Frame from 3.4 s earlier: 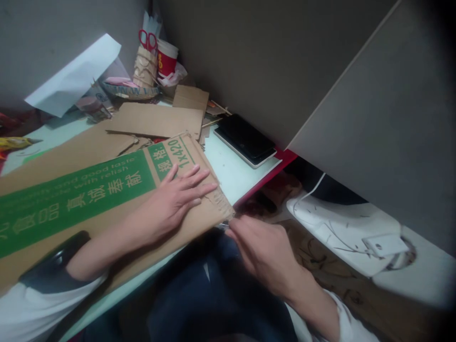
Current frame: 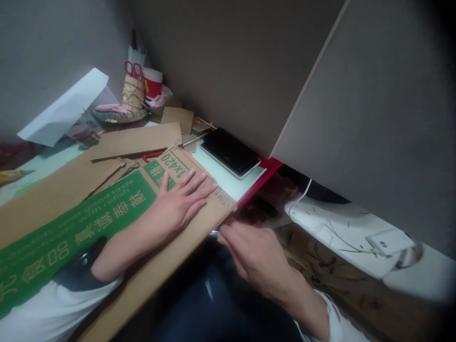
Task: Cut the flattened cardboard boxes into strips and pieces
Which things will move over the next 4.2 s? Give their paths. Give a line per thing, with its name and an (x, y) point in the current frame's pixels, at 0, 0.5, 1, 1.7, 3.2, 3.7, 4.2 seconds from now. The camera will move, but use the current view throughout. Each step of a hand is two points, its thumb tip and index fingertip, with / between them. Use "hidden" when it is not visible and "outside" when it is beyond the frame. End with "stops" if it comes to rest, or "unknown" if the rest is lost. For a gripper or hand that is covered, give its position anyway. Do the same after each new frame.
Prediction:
large flattened cardboard box with green print: (105, 220) (106, 225) (104, 225) (101, 231) (98, 226) (99, 229) (103, 227)
slim metal utility knife: (217, 234) (225, 250) (219, 244) (220, 263) (216, 267) (217, 266) (221, 267)
right hand: (226, 240)/(226, 247) (236, 260)/(235, 264) (226, 252)/(225, 252) (230, 270)/(225, 261) (227, 276)/(218, 280) (222, 271)/(238, 289) (228, 268)/(241, 294)

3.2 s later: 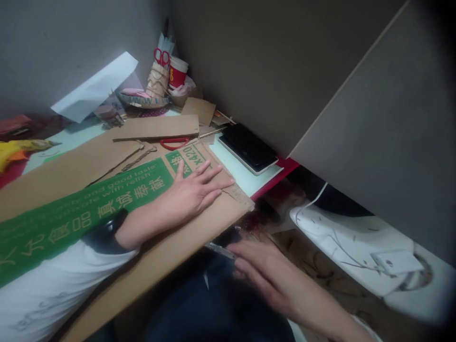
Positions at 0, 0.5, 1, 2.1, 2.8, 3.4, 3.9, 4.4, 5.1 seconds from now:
large flattened cardboard box with green print: (123, 198) (124, 200) (128, 199) (125, 201) (126, 195) (130, 191) (134, 195) (137, 192) (140, 188)
slim metal utility knife: (227, 253) (228, 252) (231, 253) (225, 254) (228, 257) (230, 256) (232, 254) (231, 249) (237, 243)
left hand: (219, 191)/(234, 184) (220, 192)/(234, 183) (220, 191)/(234, 183) (224, 199)/(239, 189) (220, 197)/(224, 174) (216, 195)/(199, 197) (209, 211)/(197, 210) unknown
right hand: (238, 261)/(228, 265) (233, 256)/(247, 276) (240, 254)/(249, 280) (234, 255)/(232, 277) (241, 262)/(236, 280) (244, 256)/(243, 283) (244, 257)/(253, 286) (242, 253)/(254, 276) (248, 256)/(239, 263)

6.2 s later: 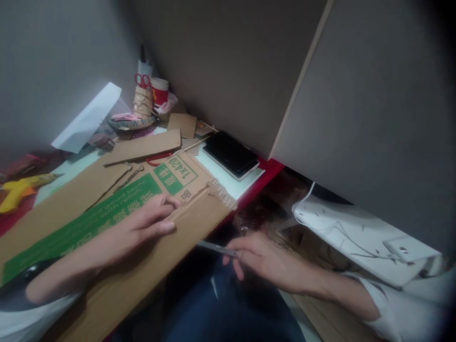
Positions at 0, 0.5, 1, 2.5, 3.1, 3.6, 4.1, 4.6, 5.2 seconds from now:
slim metal utility knife: (227, 251) (226, 262) hidden (248, 211) (259, 201) (238, 227) (216, 259) (205, 254) (205, 261)
left hand: (178, 224)/(184, 214) (175, 221)/(180, 222) (176, 222)/(178, 224) unknown
right hand: (236, 255)/(225, 270) (227, 274)/(220, 276) unknown

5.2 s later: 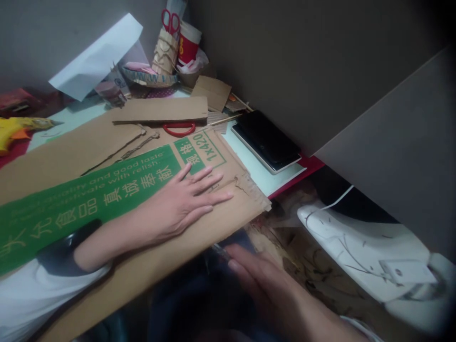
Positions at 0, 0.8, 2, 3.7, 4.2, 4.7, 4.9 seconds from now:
large flattened cardboard box with green print: (131, 189) (129, 193) (122, 196) hidden (126, 167) (147, 173) (148, 174)
slim metal utility knife: (223, 254) (210, 274) (281, 216) (244, 227) (242, 217) (249, 224) (248, 225)
left hand: (209, 206)/(234, 193) (214, 204)/(230, 180) unknown
right hand: (231, 267)/(220, 275) (230, 293)/(216, 290) (287, 235)/(279, 251) (251, 234)/(247, 248) (249, 219)/(255, 241) (256, 226)/(261, 242) (258, 231)/(265, 248)

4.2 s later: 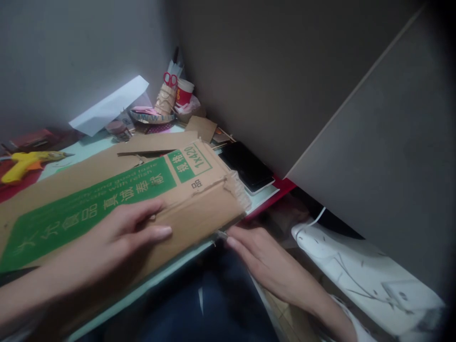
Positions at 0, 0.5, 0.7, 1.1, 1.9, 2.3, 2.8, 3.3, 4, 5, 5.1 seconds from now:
large flattened cardboard box with green print: (127, 195) (143, 199) (144, 199) (146, 202) (146, 206) (148, 201) (149, 205) (149, 203) (144, 201) (140, 208) (139, 208)
slim metal utility knife: (223, 236) (231, 242) (231, 243) (226, 244) (228, 262) (233, 254) (223, 254) (215, 264) (207, 263) (200, 276) (200, 276)
left hand: (173, 225)/(182, 210) (182, 226)/(206, 207) (181, 230)/(208, 213) (181, 226)/(205, 209) (189, 233)/(191, 214) (183, 227)/(180, 210) (189, 225)/(187, 213) (190, 225)/(191, 215) (193, 227)/(193, 214) (190, 229)/(190, 218) (191, 230)/(191, 218)
right hand: (228, 237)/(235, 258) (236, 244)/(241, 260) (239, 248)/(246, 265) (234, 248)/(234, 259) (241, 269)/(240, 287) (246, 268)/(236, 269) (233, 265)/(229, 278) (225, 272)/(226, 294) (214, 271)/(218, 295) (205, 286)/(210, 308) (204, 288)/(208, 307)

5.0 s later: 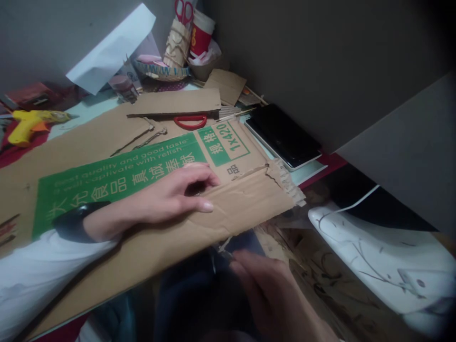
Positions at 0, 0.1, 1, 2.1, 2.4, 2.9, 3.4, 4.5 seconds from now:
large flattened cardboard box with green print: (157, 177) (156, 177) (155, 176) (151, 178) (149, 180) (151, 178) (149, 181) (162, 153)
slim metal utility knife: (227, 255) (226, 255) (219, 261) (209, 264) (204, 269) (195, 274) (190, 276) (215, 241)
left hand: (218, 205)/(215, 192) (218, 206)/(215, 193) (219, 211)/(217, 197) (218, 211)/(212, 198) (216, 209)/(212, 193) (217, 207)/(213, 193) (218, 209)/(210, 195) (240, 170)/(233, 163)
right hand: (235, 266)/(239, 288) (234, 268)/(237, 286) (231, 284)/(224, 276) (216, 276)/(220, 303) (211, 285)/(209, 298) (205, 297)/(201, 303) (194, 312)/(196, 298) (229, 251)/(220, 258)

